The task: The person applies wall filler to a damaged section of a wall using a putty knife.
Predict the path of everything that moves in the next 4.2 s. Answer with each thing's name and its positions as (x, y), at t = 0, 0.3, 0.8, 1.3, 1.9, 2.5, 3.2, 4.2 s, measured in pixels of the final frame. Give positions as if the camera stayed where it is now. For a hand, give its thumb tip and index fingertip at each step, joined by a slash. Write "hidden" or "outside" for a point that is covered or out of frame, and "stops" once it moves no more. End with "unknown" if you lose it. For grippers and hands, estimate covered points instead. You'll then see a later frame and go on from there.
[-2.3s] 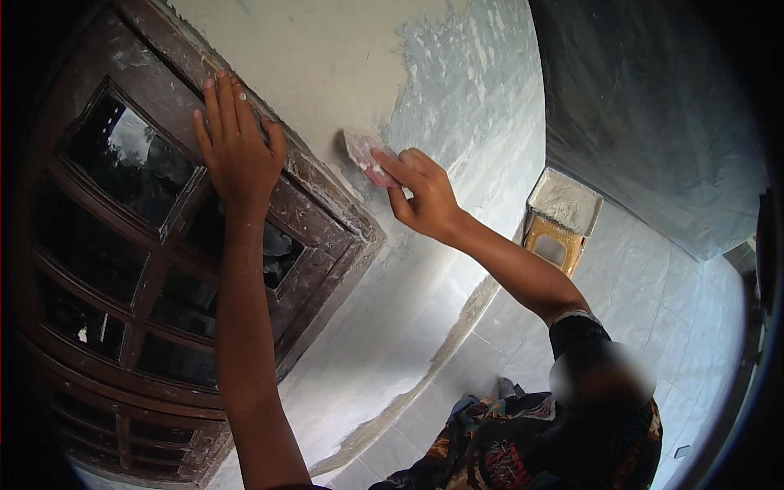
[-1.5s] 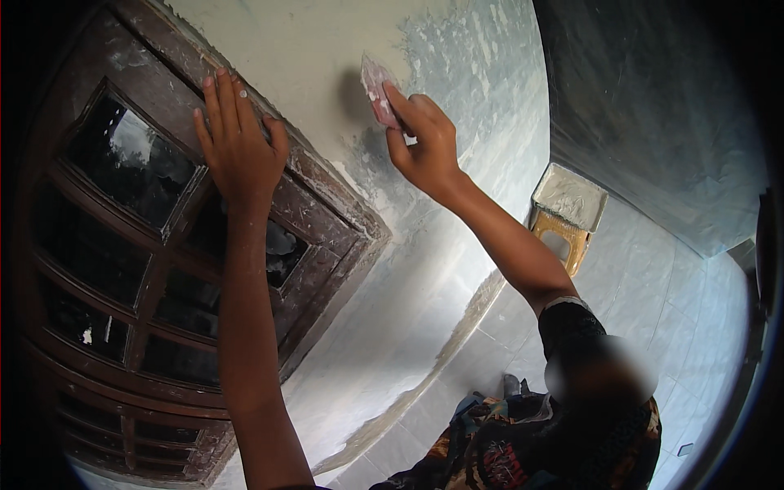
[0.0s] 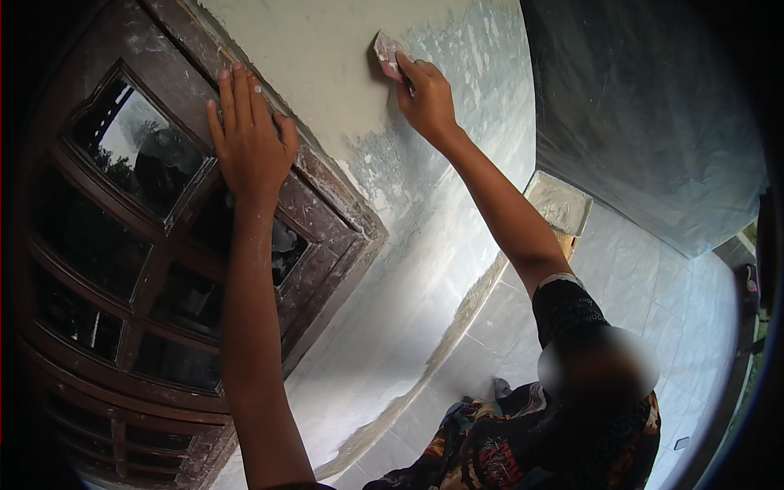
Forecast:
red plastic putty scraper: (390, 56) (373, 152) (378, 117) (380, 79) (399, 59) (398, 124) (401, 114) (543, 148)
left hand: (271, 112)/(250, 78) (269, 113)/(249, 79) (269, 113)/(247, 78) (271, 111)/(250, 74) (273, 111)/(251, 76) (274, 111)/(253, 78) (280, 107)/(259, 73) (468, 95)/(459, 62)
right hand: (401, 86)/(398, 57) (391, 172)/(381, 137) (390, 144)/(382, 110) (395, 109)/(390, 77) (407, 89)/(405, 62) (400, 160)/(399, 125) (402, 150)/(401, 123) (552, 154)/(544, 155)

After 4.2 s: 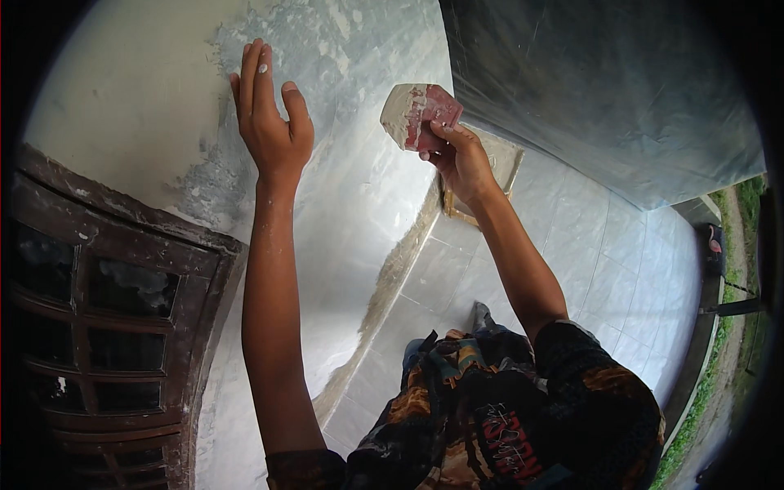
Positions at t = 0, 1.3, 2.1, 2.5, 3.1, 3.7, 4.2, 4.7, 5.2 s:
red plastic putty scraper: (420, 116) (477, 171) (455, 191) (452, 208) (469, 232) (473, 173) (478, 171) (466, 183) (482, 177)
left hand: (285, 85)/(269, 46) (444, 158)/(442, 151) unknown
right hand: (433, 122)/(422, 124) (477, 176)/(476, 172) (458, 196)/(459, 194) (455, 210)/(455, 211) (472, 230)/(472, 235) (478, 173)/(477, 172) (476, 173)/(477, 169) (471, 182)/(469, 182) (481, 175)/(478, 177)

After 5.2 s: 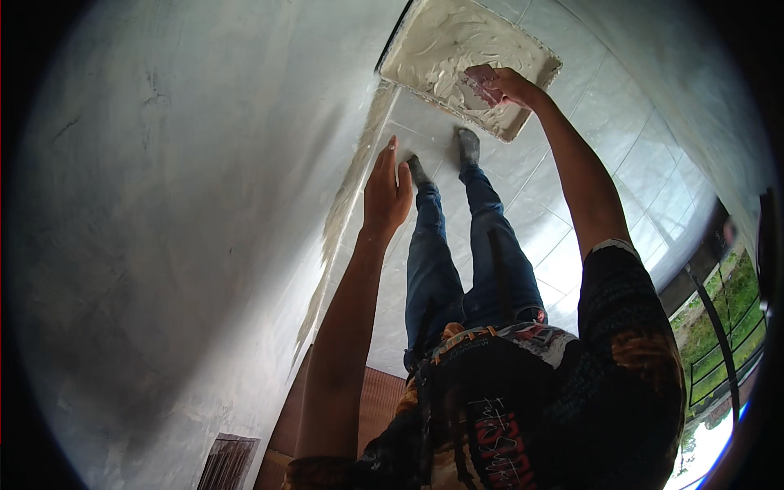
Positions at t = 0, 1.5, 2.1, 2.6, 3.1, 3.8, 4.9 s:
red plastic putty scraper: (481, 83) (487, 120) outside outside hidden (132, 484) (144, 481)
left hand: (404, 163)/(395, 136) (333, 241)/(296, 192) outside outside (177, 474)/(183, 488) (155, 431)/(159, 450) unknown
right hand: (481, 82)/(474, 78) (513, 124)/(473, 96) outside unknown

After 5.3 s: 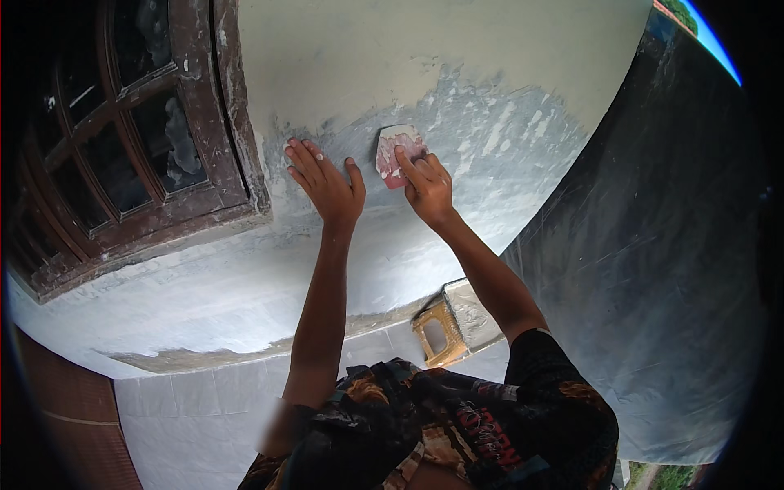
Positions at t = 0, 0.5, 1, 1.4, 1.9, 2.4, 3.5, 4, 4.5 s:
red plastic putty scraper: (399, 154) (402, 150) (397, 150) (390, 143) (383, 144) (387, 139) (438, 89) (433, 86) (427, 76)
right hand: (411, 167)/(397, 140) (416, 165)/(408, 133) (407, 171)/(405, 132) (398, 161)/(403, 125) (388, 163)/(393, 127) (387, 163)/(395, 125) (427, 124)/(440, 90) (428, 120)/(440, 86) (419, 109)/(438, 80)

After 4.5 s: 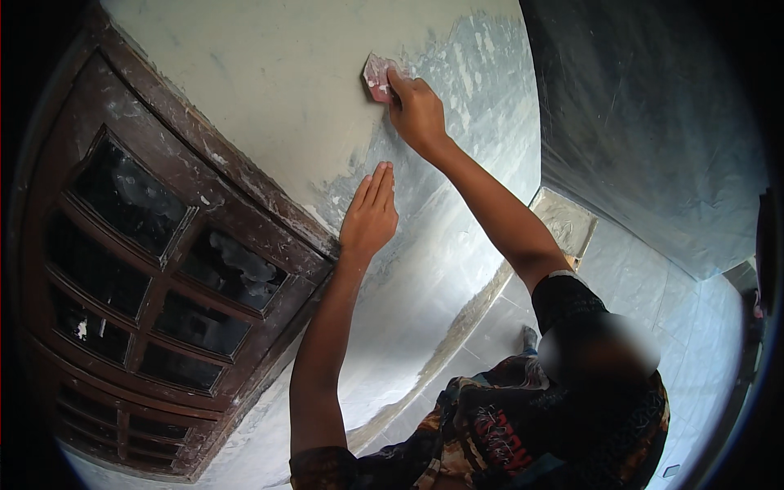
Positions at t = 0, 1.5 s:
red plastic putty scraper: (380, 77) (371, 165)
left hand: (390, 201)/(387, 175) (387, 216)/(381, 196)
right hand: (396, 104)/(390, 73) (390, 174)/(370, 150)

